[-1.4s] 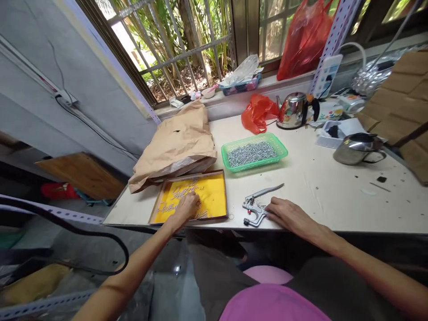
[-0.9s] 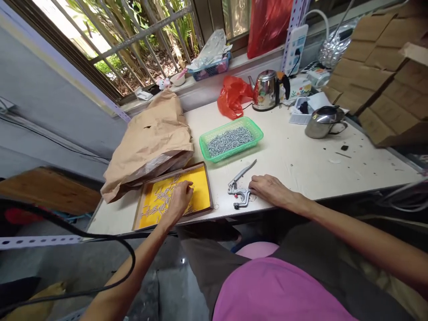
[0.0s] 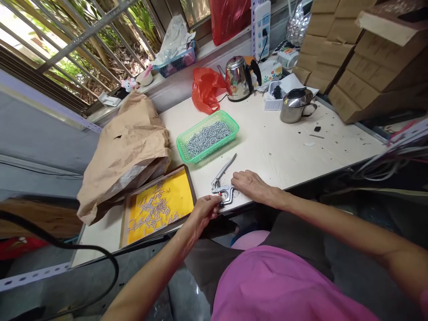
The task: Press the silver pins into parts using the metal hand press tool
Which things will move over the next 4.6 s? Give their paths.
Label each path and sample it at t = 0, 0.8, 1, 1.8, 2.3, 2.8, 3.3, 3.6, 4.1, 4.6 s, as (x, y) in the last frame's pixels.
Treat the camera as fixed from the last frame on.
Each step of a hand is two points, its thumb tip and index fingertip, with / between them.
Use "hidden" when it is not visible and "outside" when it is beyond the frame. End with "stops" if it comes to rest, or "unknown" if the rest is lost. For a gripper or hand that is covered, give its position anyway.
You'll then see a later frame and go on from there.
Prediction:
metal hand press pliers: (225, 186) (225, 187) (225, 187) (225, 189) (226, 190) (232, 183) (234, 181) (228, 181) (221, 188) (217, 195)
left hand: (225, 198)/(219, 201) (225, 201)/(220, 203) (224, 201)/(219, 203) (228, 202)/(220, 206) (227, 203)/(221, 208) (238, 190)/(234, 173) (237, 182)/(235, 180) (240, 189)/(240, 177) (253, 198)/(252, 186) (249, 209)/(249, 200)
right hand: (236, 185)/(236, 187) (236, 185)/(236, 187) (236, 185)/(236, 187) (240, 191)/(226, 168) (240, 189)/(235, 173) (243, 189)/(237, 174) (241, 180)/(242, 176) (241, 176)/(239, 170) (226, 177)/(224, 177) (204, 192)/(206, 194)

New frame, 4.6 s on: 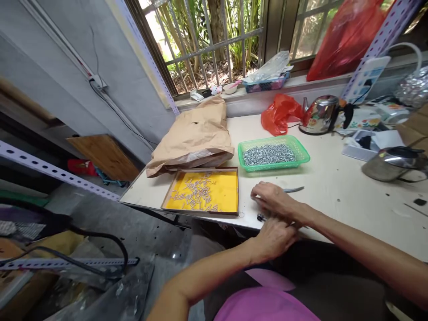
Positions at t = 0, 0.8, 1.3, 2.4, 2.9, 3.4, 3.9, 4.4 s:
metal hand press pliers: (266, 205) (272, 204) (273, 202) (275, 205) (275, 205) (275, 204) (288, 203) (291, 205)
small silver pin: hidden hidden (257, 201) (266, 214) (267, 215) (268, 213) hidden hidden
left hand: (299, 237)/(299, 228) (210, 190)/(210, 195) (258, 201)/(254, 204) (271, 215)/(263, 218) (271, 215)/(263, 219) (269, 209)/(266, 211) (292, 213)/(293, 197) (294, 208)/(292, 204)
right hand: (256, 195)/(255, 198) (280, 209)/(277, 206) (286, 209)/(282, 208) (291, 219)/(283, 187) (291, 215)/(288, 194) (290, 213)/(293, 200) (299, 214)/(300, 202) (297, 206)/(299, 204)

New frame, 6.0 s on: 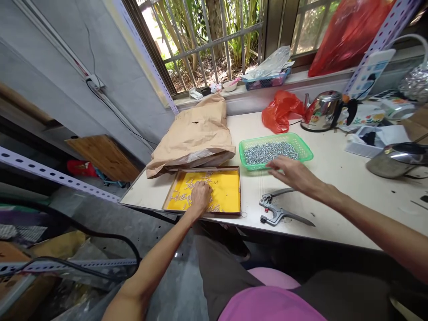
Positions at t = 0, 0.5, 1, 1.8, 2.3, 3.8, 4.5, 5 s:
metal hand press pliers: (276, 210) (276, 206) (275, 205) (277, 203) (279, 204) (292, 204) (273, 200) (273, 208)
small silver pin: hidden hidden (252, 199) (269, 209) (269, 213) hidden (262, 209) hidden
left hand: (210, 189)/(210, 191) (207, 187)/(209, 189) (254, 197)/(251, 200) (274, 208)/(269, 212) (273, 214)/(269, 216) (296, 215)/(298, 199) (301, 221)/(304, 209) (301, 227)/(306, 221)
right hand: (271, 171)/(268, 168) (288, 210)/(286, 211) (286, 211)/(284, 209) (289, 208)/(288, 208) (288, 214)/(285, 198) (304, 216)/(304, 204) (303, 205)/(300, 198) unknown

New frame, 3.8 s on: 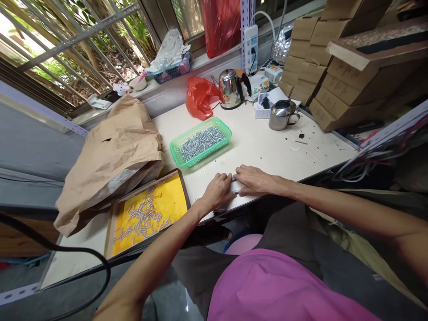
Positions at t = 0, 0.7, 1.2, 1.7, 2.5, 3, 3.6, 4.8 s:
metal hand press pliers: (231, 186) (216, 191) (220, 197) (214, 202) (217, 199) (214, 206) (214, 206) (215, 195)
left hand: (235, 195)/(233, 180) (239, 198)/(239, 187) (242, 203)/(244, 195) (244, 200)/(246, 196) (244, 204)/(243, 196) (180, 259)/(183, 247) (168, 224)/(172, 224) (168, 207)/(166, 209)
right hand: (240, 193)/(238, 182) (236, 184)/(234, 179) unknown

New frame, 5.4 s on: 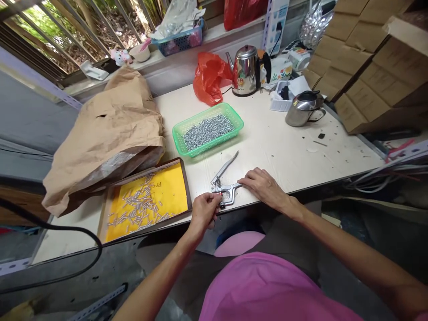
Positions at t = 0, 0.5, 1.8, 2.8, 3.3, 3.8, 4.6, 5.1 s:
metal hand press pliers: (226, 187) (227, 188) (227, 187) (237, 180) (238, 181) (224, 188) (222, 196) (217, 201)
left hand: (222, 196)/(221, 200) (226, 200)/(222, 210) (227, 199)/(223, 206) (240, 190)/(236, 171) (239, 183)/(237, 179) (258, 201)/(256, 188) (165, 214)/(172, 208) (156, 207)/(160, 213)
right hand: (245, 185)/(239, 183) (245, 185)/(241, 185) (244, 191)/(227, 164) (244, 189)/(238, 172) (243, 181)/(244, 179) (239, 164)/(240, 163) (213, 204)/(216, 205) (189, 180)/(190, 183)

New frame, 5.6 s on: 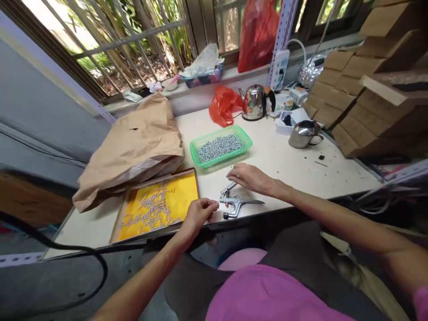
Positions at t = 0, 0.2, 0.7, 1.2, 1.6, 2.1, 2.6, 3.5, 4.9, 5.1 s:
metal hand press pliers: (233, 200) (235, 198) (235, 198) (235, 199) (235, 198) (236, 198) (245, 194) (236, 195) (226, 206) (226, 206)
small silver pin: (218, 204) (225, 206) (227, 209) (228, 210) (228, 210) (227, 210) hidden hidden (198, 142) hidden
left hand: (219, 204)/(216, 208) (228, 203)/(224, 211) (234, 207)/(226, 214) (235, 210)/(226, 215) (235, 210)/(226, 215) (232, 209)/(225, 215) (245, 203)/(248, 186) (251, 205)/(253, 192) (165, 215)/(168, 222) (164, 213)/(167, 218)
right hand: (229, 177)/(228, 179) (249, 200)/(248, 200) (250, 200)/(251, 203) (252, 206)/(241, 179) (252, 204)/(243, 184) (251, 202)/(243, 183) (252, 203)/(243, 182) (249, 186)/(248, 182) (201, 144)/(198, 144) (214, 166)/(210, 165)

